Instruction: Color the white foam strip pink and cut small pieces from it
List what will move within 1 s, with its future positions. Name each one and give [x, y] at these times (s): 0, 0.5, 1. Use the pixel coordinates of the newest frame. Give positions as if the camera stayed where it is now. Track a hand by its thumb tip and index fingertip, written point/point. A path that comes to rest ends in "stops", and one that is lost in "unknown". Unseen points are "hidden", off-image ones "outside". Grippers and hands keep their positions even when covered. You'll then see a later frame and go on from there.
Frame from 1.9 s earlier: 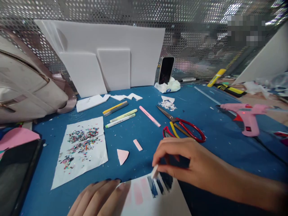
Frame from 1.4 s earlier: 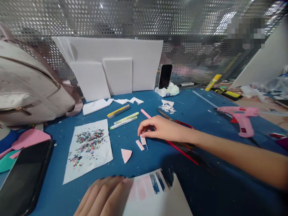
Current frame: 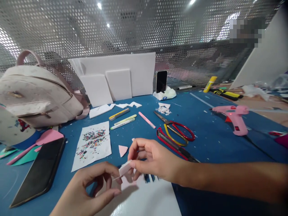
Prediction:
small pink foam strip: [125, 169] [130, 179] [140, 152]
left hand: [122, 183]/[120, 184] [129, 184]/[123, 201] unknown
right hand: [126, 166]/[132, 159] [133, 173]/[138, 167] [140, 152]/[140, 149]

